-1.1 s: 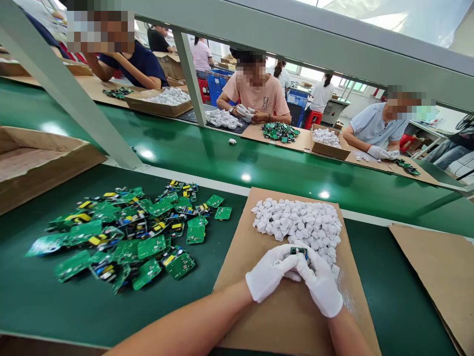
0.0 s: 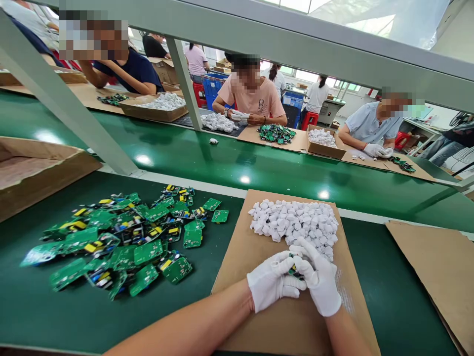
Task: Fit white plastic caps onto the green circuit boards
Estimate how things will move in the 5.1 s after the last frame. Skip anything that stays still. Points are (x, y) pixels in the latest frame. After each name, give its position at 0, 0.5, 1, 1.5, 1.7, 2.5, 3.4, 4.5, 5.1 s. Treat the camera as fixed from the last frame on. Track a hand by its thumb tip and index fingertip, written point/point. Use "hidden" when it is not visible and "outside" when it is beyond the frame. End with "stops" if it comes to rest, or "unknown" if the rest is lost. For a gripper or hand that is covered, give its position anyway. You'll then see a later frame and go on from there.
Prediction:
green circuit board: (293, 265) (295, 263) (296, 253) (297, 253) (295, 255) (297, 249) (294, 253) (298, 248) (300, 253)
left hand: (295, 259)/(301, 259) (295, 259)/(299, 263) (299, 258)/(303, 260) (299, 257)/(306, 262) (305, 263)/(305, 266) (297, 253)/(302, 261) (300, 257)/(303, 263) (299, 255)/(304, 260) (302, 260)/(308, 257)
right hand: (299, 258)/(298, 238) (295, 261)/(291, 238) (302, 254)/(293, 240) (297, 256)/(289, 243) (300, 253)/(289, 245) (294, 258)/(290, 240) (295, 256)/(285, 245) stops

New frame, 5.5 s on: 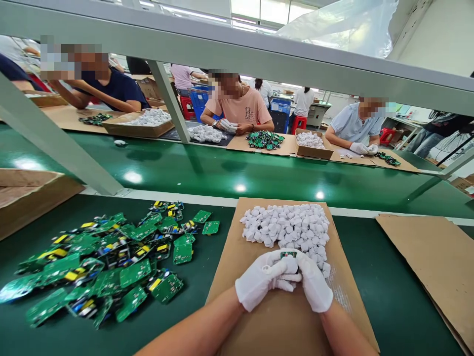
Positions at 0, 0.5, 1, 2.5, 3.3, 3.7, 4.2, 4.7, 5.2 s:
green circuit board: (288, 255) (282, 246) hidden (116, 184) stops
white plastic cap: (290, 262) (283, 252) hidden (114, 181) stops
green circuit board: (211, 227) (211, 227) hidden (290, 269) (287, 262) stops
left hand: (291, 263)/(299, 260) (286, 250)/(288, 251) unknown
right hand: (295, 252)/(280, 253) (299, 254)/(290, 239) (284, 268)/(280, 250) (326, 274)/(327, 261) (308, 256)/(299, 258) (309, 259)/(302, 256) (304, 263)/(299, 261) (302, 264)/(303, 254) (311, 257)/(305, 255)

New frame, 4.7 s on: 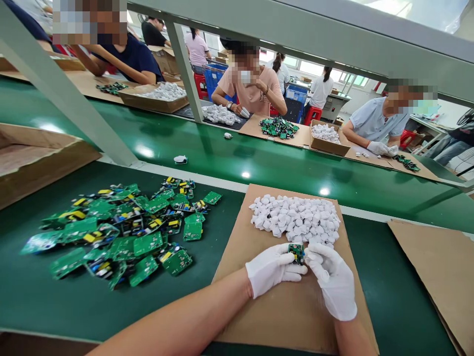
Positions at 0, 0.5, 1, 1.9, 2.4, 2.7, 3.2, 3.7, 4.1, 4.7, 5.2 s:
left hand: (297, 258)/(303, 250) (297, 256)/(303, 250) (299, 255)/(304, 245) (301, 258)/(307, 257) (306, 260)/(305, 263) (305, 260)/(305, 267) (305, 259)/(305, 266) (302, 257)/(304, 263) (308, 270)/(306, 265) (300, 263)/(306, 258) (304, 266)/(310, 261)
right hand: (312, 259)/(312, 249) (321, 254)/(313, 250) (305, 260)/(304, 250) (302, 260)/(296, 246) (297, 263)/(295, 254) (293, 270)/(301, 245) (298, 264)/(296, 242) (298, 267)/(290, 259) (299, 262)/(301, 237) stops

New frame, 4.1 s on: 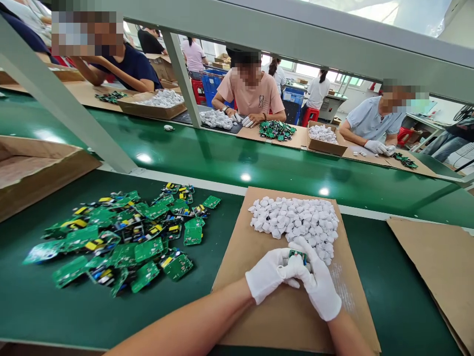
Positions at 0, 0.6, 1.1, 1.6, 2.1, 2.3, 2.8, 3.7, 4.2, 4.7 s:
green circuit board: (298, 257) (297, 263) (299, 260) (300, 261) (299, 258) (299, 257) (297, 255) (296, 251) (288, 260) (285, 258)
left hand: (307, 270)/(305, 266) (299, 263)/(305, 258) (303, 266)/(309, 262) (307, 270)/(310, 265) (303, 261)/(306, 262) (304, 261)/(307, 264) (305, 264)/(307, 264) (303, 260)/(305, 250) unknown
right hand: (299, 263)/(300, 238) (300, 259)/(297, 241) (301, 261)/(300, 239) (301, 258)/(294, 247) (299, 259)/(294, 242) (298, 260)/(296, 240) (300, 259)/(295, 241) (335, 270)/(330, 235) (281, 326)/(287, 268) (283, 323)/(287, 263)

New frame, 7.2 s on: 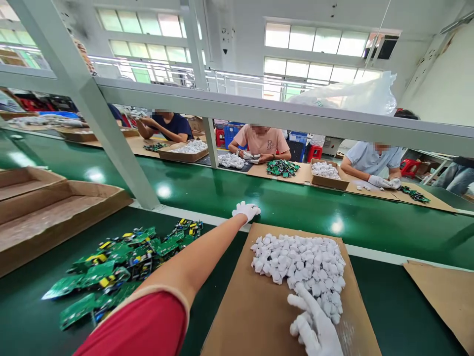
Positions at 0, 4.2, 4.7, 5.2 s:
left hand: (264, 201)/(263, 197) (229, 238)/(224, 236) (300, 301)/(303, 302) (300, 322)/(302, 312)
right hand: (302, 315)/(300, 289) (292, 324)/(281, 310) (329, 315)/(324, 299) (340, 315)/(341, 304)

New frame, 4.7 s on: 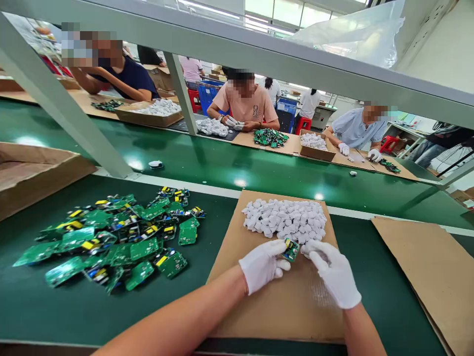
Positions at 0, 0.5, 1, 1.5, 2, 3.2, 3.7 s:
green circuit board: (290, 250) (287, 257) (288, 257) (288, 257) (282, 249) (281, 245) (283, 245)
white plastic cap: hidden (320, 251) (324, 261) hidden hidden hidden hidden
left hand: (288, 247)/(290, 248) (287, 261)/(289, 255) (287, 261)/(289, 254) (286, 255)/(291, 249) (283, 247)/(286, 245) (281, 245)/(286, 237) (282, 245)/(289, 239)
right hand: (311, 255)/(307, 246) (319, 256)/(320, 249) (323, 263)/(321, 254) (338, 247)/(329, 252) (312, 245)/(301, 246) (302, 248)/(296, 246) (300, 248)/(298, 240)

